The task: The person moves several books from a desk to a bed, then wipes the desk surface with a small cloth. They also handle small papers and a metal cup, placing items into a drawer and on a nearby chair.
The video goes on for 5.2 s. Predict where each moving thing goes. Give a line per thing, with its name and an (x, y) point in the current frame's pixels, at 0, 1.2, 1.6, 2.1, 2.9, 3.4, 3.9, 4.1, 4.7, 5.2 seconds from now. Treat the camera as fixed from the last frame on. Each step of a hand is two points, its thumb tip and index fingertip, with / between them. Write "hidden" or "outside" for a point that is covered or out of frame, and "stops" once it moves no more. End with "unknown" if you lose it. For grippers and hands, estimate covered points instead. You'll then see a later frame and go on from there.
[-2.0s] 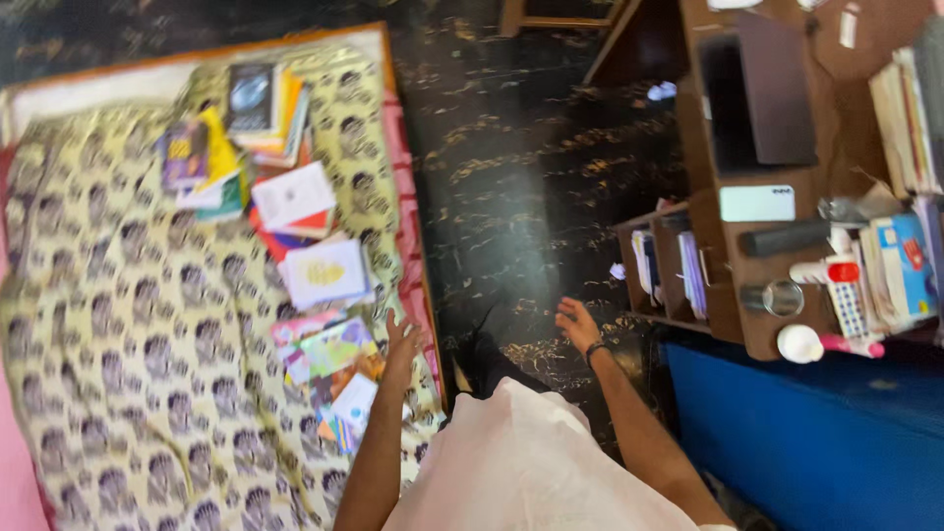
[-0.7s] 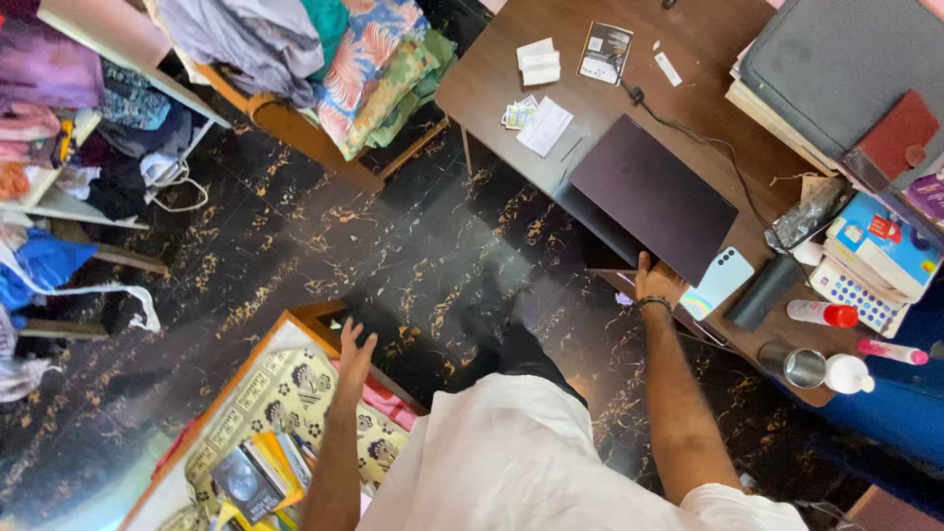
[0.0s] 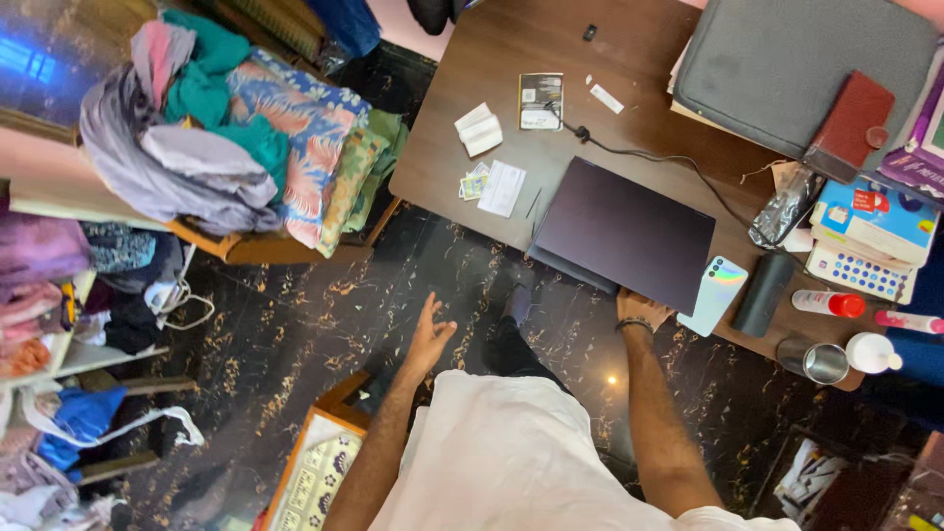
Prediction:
dark blue laptop: (622, 235) (654, 194) (660, 190) (659, 175) stops
creased white paper: (478, 130) (478, 130) (478, 130) (478, 130) (469, 147) (481, 153) (487, 155) (488, 155) (484, 160) (481, 161)
small white paper strip: (606, 97) (606, 97) (606, 97) (606, 97) (580, 159) (585, 166) (580, 179) (548, 169) (460, 162) (455, 165)
black charging cable: (656, 158) (656, 158) (656, 158) (656, 158) (656, 158) (656, 158) (656, 158) (656, 158) (656, 158) (658, 185)
left hand: (453, 327)/(430, 294) (457, 204)/(444, 167) (464, 189)/(451, 151) (477, 160)/(461, 118) (472, 158)/(469, 111) (478, 153)/(473, 105) (481, 149)/(477, 101) (489, 140)/(486, 106) (473, 138)/(472, 145) (463, 127)/(462, 137)
right hand: (628, 274)/(646, 282) (645, 265)/(673, 270) (651, 274)/(682, 281) (678, 283)/(694, 287) (585, 143)/(599, 128) (594, 154)/(607, 149) (597, 166)/(602, 162) (563, 155)/(567, 152) (519, 171)/(524, 161) (563, 163)/(575, 148)

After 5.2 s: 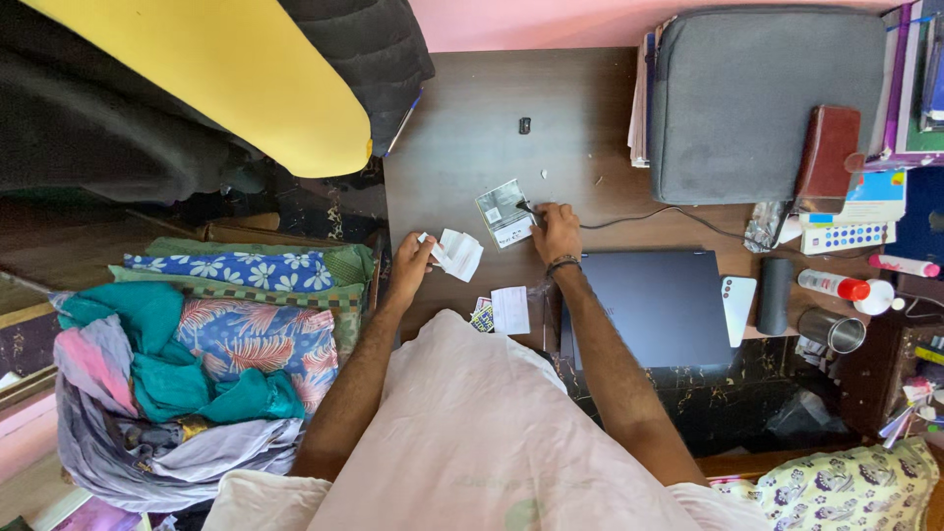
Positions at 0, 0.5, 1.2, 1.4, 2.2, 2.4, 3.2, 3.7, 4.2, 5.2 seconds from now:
creased white paper: (459, 254) (459, 257) (461, 254) (461, 251) (451, 239) (445, 242) (455, 236) stops
small white paper strip: (432, 246) (427, 245) (427, 246) (430, 245) (466, 271) (437, 280) (438, 280) (432, 267) (447, 251) hidden
black and yellow leaflet: (506, 212) (506, 212) (506, 217) (500, 215) (487, 240) (482, 239) (468, 244) (496, 223) stops
white printed receipt: (510, 310) (510, 310) (510, 310) (510, 310) (510, 310) (510, 310) (510, 310) (516, 292) (510, 291) (487, 268)
left hand: (430, 239)/(432, 244) (426, 234)/(428, 239) (446, 240)/(436, 231) (451, 244)/(441, 236) (470, 256)/(471, 254) (459, 256)/(456, 261) (461, 259)/(467, 254) (448, 267)/(445, 252) (452, 279)/(447, 240) (477, 263)/(475, 257)
right hand: (536, 227)/(541, 211) (569, 233)/(570, 226) (519, 239)/(532, 235) (521, 237)/(527, 236) (482, 277)/(491, 271) (494, 264)/(495, 266) (491, 277)/(484, 260) (520, 304)/(527, 265) (521, 285)/(524, 271) (505, 282)/(512, 262)

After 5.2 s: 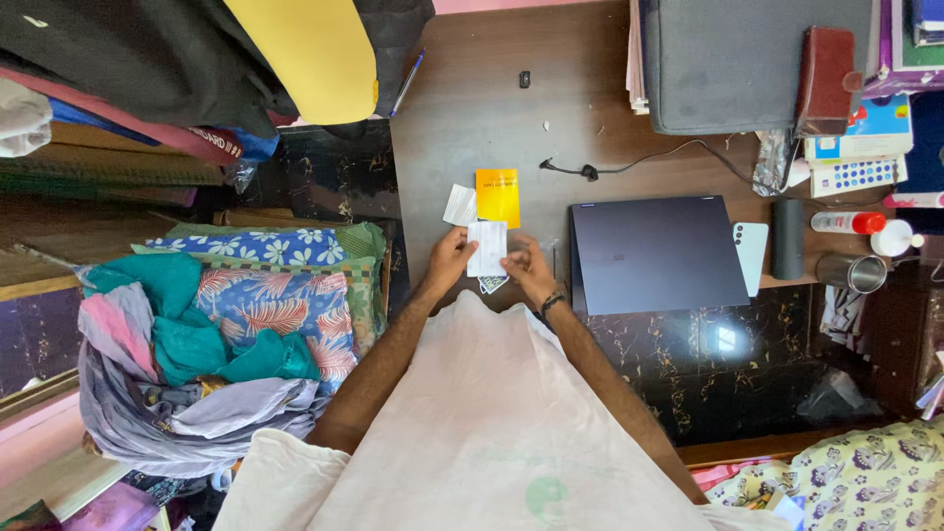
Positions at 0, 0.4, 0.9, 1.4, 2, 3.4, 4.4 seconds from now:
creased white paper: (460, 205) (460, 205) (484, 194) (494, 196) (473, 187) (494, 239) (484, 243)
black and yellow leaflet: (497, 198) (497, 198) (515, 186) (460, 193) (496, 246) (511, 287) (511, 287)
white printed receipt: (487, 248) (512, 219) (513, 207) (464, 211) (493, 257) (494, 286) (494, 286)
left hand: (477, 243)/(475, 236) (477, 226)/(468, 212) (502, 215)/(490, 214) (450, 222)/(447, 216) (482, 246)/(473, 249) (473, 235)/(481, 237) (486, 255)/(478, 247)
right hand: (505, 261)/(512, 242) (525, 241)/(532, 229) (515, 228)/(530, 206) (507, 258)/(509, 239) (502, 268)/(505, 260) (497, 248)/(507, 222) (492, 252)/(497, 236)

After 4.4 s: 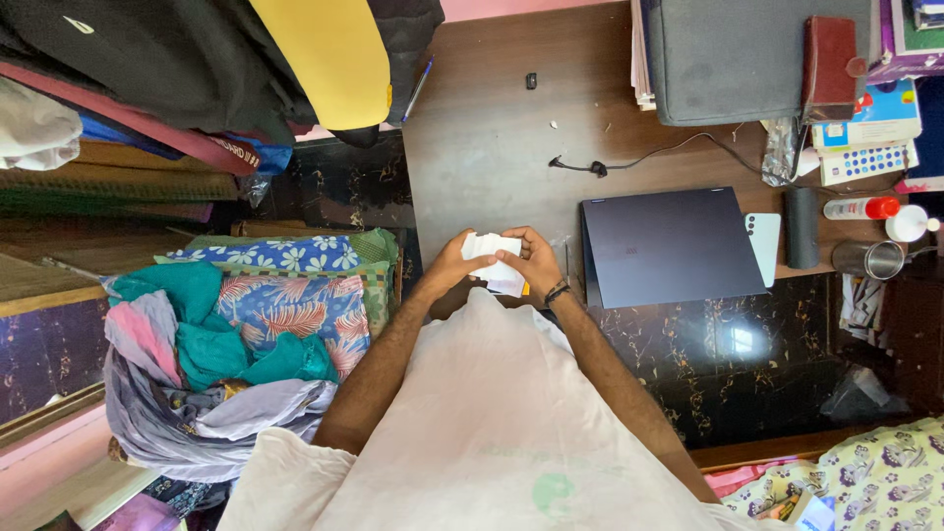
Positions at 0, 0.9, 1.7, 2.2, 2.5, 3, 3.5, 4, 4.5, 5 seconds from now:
creased white paper: (491, 246) (491, 254) (495, 255) (494, 259) (494, 261) (495, 262) (497, 260) (490, 254) (493, 276) (492, 267)
left hand: (494, 258)/(485, 250) (491, 263)/(487, 226) (487, 257)/(478, 239) (471, 254)/(482, 235) (488, 263)/(480, 246) (474, 261)/(475, 231) (475, 253)/(487, 232) (466, 244)/(470, 241) (482, 268)/(479, 270) (489, 285)/(480, 264)
right hand: (499, 254)/(503, 238) (507, 259)/(506, 235) (511, 253)/(512, 239) (514, 254)/(511, 243) (513, 257)/(510, 246) (514, 263)/(512, 244) (499, 265)/(500, 251) (505, 258)/(506, 249) (514, 271)/(505, 265) (519, 273)/(507, 268)

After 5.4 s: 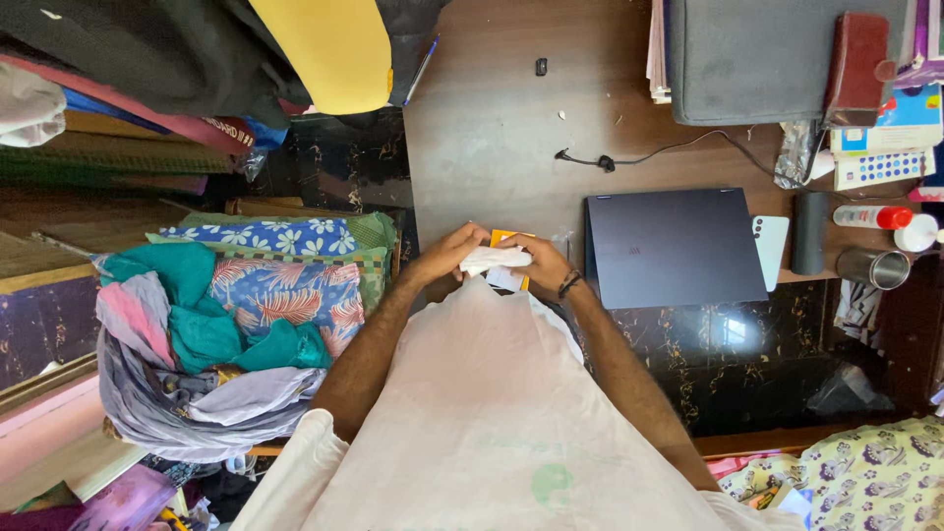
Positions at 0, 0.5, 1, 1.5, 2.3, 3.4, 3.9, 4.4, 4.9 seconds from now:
creased white paper: (496, 260) (498, 238) (498, 236) (501, 225) (500, 220) (500, 231) (494, 235) (496, 243) (508, 241)
left hand: (479, 236)/(486, 241) (476, 229)/(474, 216) (487, 252)/(490, 218) (472, 225)/(473, 198) (481, 236)/(481, 215) (492, 235)/(480, 239) (489, 237)/(492, 239) (489, 230)/(479, 237) (501, 234)/(491, 243)
right hand: (503, 265)/(502, 248) (510, 242)/(516, 220) (506, 255)/(505, 228) (506, 249)/(509, 219) (507, 239)/(514, 208) (502, 233)/(507, 227) (489, 243)/(487, 229) (508, 228)/(502, 244) (516, 230)/(516, 247)

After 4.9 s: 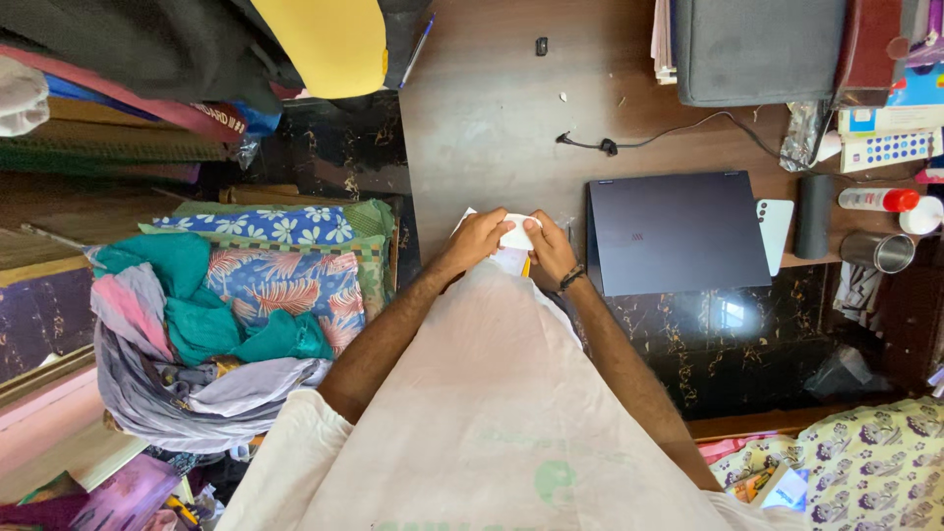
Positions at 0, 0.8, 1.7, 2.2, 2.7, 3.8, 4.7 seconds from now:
creased white paper: (518, 232) (538, 242) (537, 236) hidden hidden hidden hidden
black and yellow leaflet: (521, 261) (521, 261) (521, 261) (521, 261) (521, 261) (513, 242) (545, 240)
white printed receipt: (510, 260) (511, 232) (519, 227) (517, 236) (519, 238) (507, 237) (529, 229)
left hand: (511, 224)/(501, 233) (496, 235)/(488, 226) (507, 246)/(492, 208) (507, 260)/(516, 221) (506, 265)/(512, 233) (484, 250)/(470, 230) (514, 241)/(505, 221)
right hand: (527, 221)/(525, 237) (539, 244)/(539, 246) (536, 243)/(552, 225) (530, 242)/(533, 223) (531, 258)/(522, 230) (515, 256)/(525, 227) (531, 231)/(528, 224)

